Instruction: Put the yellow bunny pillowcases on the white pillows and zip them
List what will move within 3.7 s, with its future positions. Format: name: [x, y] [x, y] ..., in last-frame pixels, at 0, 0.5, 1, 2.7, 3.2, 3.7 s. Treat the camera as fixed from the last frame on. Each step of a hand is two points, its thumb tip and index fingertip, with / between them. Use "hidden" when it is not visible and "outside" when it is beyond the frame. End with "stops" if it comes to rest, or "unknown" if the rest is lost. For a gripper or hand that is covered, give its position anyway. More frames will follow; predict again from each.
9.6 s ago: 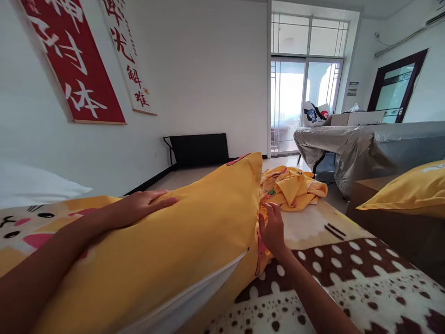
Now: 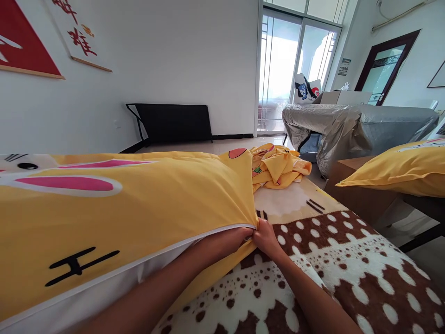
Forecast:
yellow bunny pillowcase: [129, 213] [130, 212] [127, 214] [128, 219] [127, 214] [112, 193]
white pillow: [97, 297] [98, 296] [93, 298] [110, 302] [115, 286] [87, 241]
right hand: [254, 233]/[248, 230] [248, 223]/[244, 219] [249, 226]/[248, 224] [248, 225]/[246, 227] [254, 224]/[252, 228] [253, 229]/[256, 235]

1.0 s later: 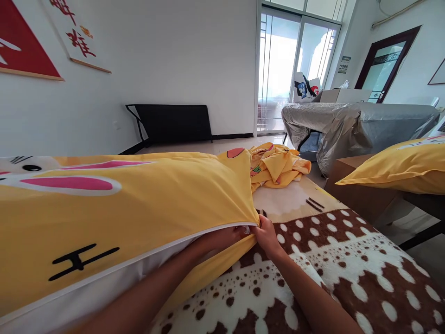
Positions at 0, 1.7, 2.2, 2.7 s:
yellow bunny pillowcase: [129, 213] [130, 219] [129, 214] [113, 194]
white pillow: [97, 295] [113, 299] [118, 284] [90, 240]
right hand: [249, 225]/[248, 223] [248, 223]/[246, 225] [253, 223]/[252, 226] [253, 228]/[256, 233]

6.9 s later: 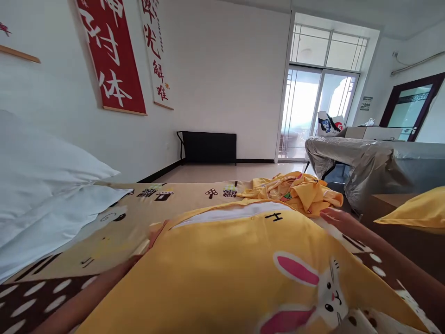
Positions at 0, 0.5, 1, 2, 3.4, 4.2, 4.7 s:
yellow bunny pillowcase: [240, 274] [242, 268] [244, 263] [248, 212] [254, 209] stops
white pillow: [233, 213] [239, 214] [244, 215] [254, 143] [274, 230] [277, 234] [275, 231]

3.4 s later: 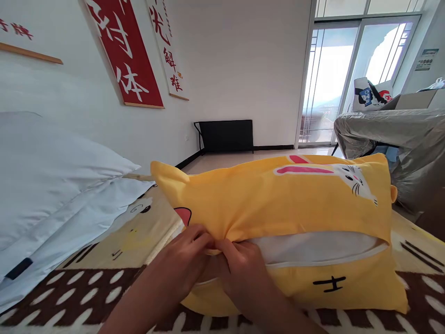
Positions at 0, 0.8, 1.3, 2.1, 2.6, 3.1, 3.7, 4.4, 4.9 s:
left hand: [203, 253]/[212, 257] [192, 254]/[192, 262] [200, 255]/[195, 264] [207, 263]/[204, 277] [204, 266]/[201, 277] [202, 264]/[198, 277] stops
right hand: [225, 255]/[213, 254] [220, 267]/[212, 270] [211, 278]/[205, 280] [203, 275]/[205, 276] [210, 276]/[203, 276] [212, 288]/[197, 279] [197, 290]/[197, 297] [208, 276]/[206, 282] [205, 272]/[202, 279]

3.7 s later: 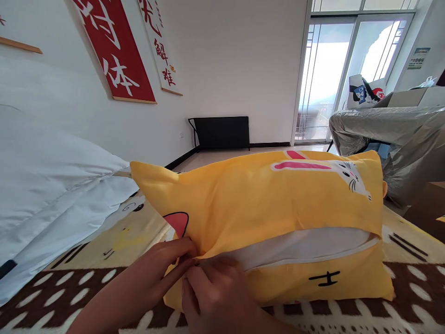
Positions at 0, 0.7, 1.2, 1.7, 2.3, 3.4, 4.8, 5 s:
right hand: [190, 287]/[190, 293] [201, 272]/[199, 279] [199, 269]/[196, 275] [197, 266]/[197, 277] [198, 271]/[200, 281] [201, 270]/[198, 268] [202, 270]/[200, 270] [200, 273]/[199, 273]

